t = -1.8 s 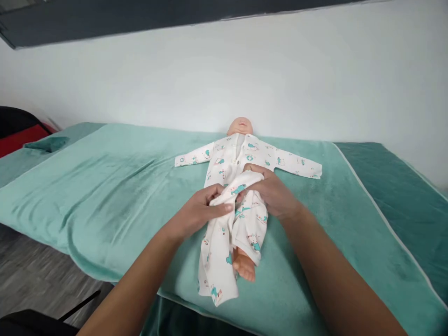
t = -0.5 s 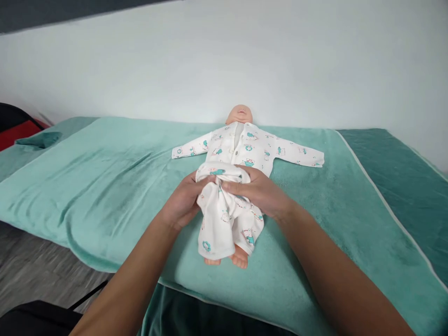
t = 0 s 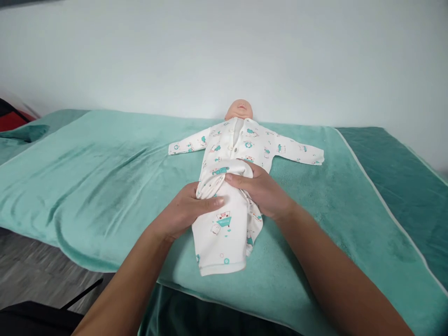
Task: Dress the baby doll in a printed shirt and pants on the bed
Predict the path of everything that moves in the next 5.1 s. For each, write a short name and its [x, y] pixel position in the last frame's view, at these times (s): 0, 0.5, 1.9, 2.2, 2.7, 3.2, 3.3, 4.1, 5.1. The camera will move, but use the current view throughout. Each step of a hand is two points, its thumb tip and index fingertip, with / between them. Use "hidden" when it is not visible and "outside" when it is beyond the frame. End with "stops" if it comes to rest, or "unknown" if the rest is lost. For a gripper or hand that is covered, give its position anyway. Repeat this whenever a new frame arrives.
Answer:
white printed baby pants: [227, 215] [221, 240] [222, 216] [224, 210] [228, 208] [232, 213] [232, 213] [232, 213] [228, 217]
white printed baby shirt: [239, 143] [239, 143] [239, 143] [239, 143] [239, 143] [239, 142] [238, 142] [240, 143] [230, 144]
left hand: [224, 199]/[225, 193] [204, 216]/[216, 209] [202, 182]/[196, 191] [206, 170]/[201, 180] [198, 173]/[191, 190] [213, 179]/[213, 170] [214, 182]/[218, 171] [178, 151]/[180, 160] [206, 189]/[207, 188]
right hand: [225, 173]/[218, 168] [218, 207]/[221, 209] [222, 198]/[222, 202] [225, 189]/[224, 194] [227, 186]/[244, 177] [246, 174]/[247, 169] [244, 180]/[245, 171] [269, 151]/[270, 149] [261, 205]/[264, 204]

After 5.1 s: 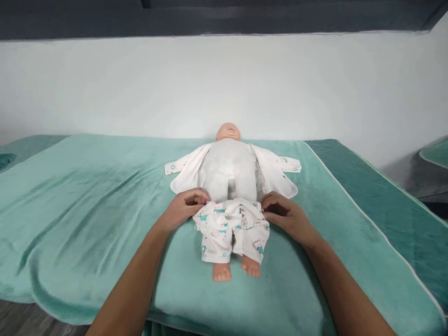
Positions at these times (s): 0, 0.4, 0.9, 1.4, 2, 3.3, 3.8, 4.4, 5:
baby doll: [231, 181] [231, 181] [231, 181] [231, 181] [231, 181] [228, 175] [231, 172] [230, 172] [227, 176]
white printed baby pants: [232, 228] [234, 234] [243, 219] [240, 220] [234, 209] [229, 203] [235, 200] [231, 200] [229, 204]
left hand: [209, 205]/[209, 203] [207, 229]/[210, 224] [212, 230]/[210, 227] [211, 212]/[206, 212] [211, 171]/[206, 175] [210, 191]/[215, 179] [214, 183]/[217, 175] [217, 169]/[218, 165] [202, 166]/[206, 166]
right hand: [261, 212]/[262, 211] [257, 217]/[259, 210] [256, 176]/[261, 178] [253, 180]/[257, 190] [260, 171]/[256, 173] [244, 177]/[242, 173] [246, 165]/[239, 173] [241, 175]/[245, 167] [245, 172]/[243, 168]

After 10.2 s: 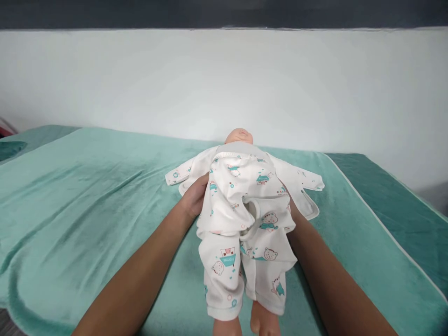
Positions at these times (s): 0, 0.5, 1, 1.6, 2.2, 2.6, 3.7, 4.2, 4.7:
left hand: [223, 174]/[231, 171] [221, 179]/[226, 171] [223, 191]/[226, 176] [220, 192]/[226, 172] [218, 194]/[228, 175] [221, 193]/[228, 175] [226, 174]/[226, 171] [222, 167]/[225, 168] [214, 172]/[212, 167]

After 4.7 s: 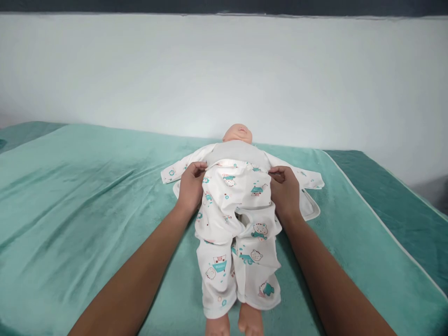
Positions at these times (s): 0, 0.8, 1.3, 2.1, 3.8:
white printed baby pants: [237, 233] [233, 237] [234, 224] [235, 222] [238, 221]
left hand: [210, 171]/[208, 166] [223, 170]/[219, 169] [221, 150]/[218, 151] [218, 153]/[227, 149] [219, 172]/[222, 172]
right hand: [266, 174]/[270, 170] [252, 172]/[258, 175] [248, 153]/[252, 158] [252, 152]/[244, 150] [258, 175]/[251, 170]

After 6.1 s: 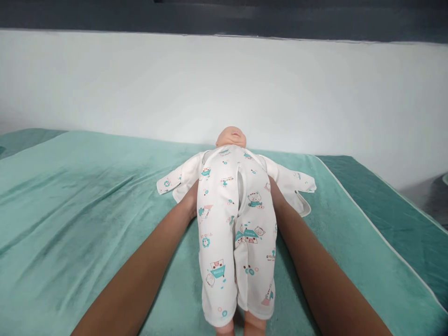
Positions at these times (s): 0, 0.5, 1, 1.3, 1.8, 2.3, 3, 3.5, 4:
baby doll: hidden [234, 189] [233, 204] stops
white printed baby pants: hidden [235, 216] [233, 226] [232, 227] [231, 245] [232, 233] [236, 233] [233, 240] [231, 234]

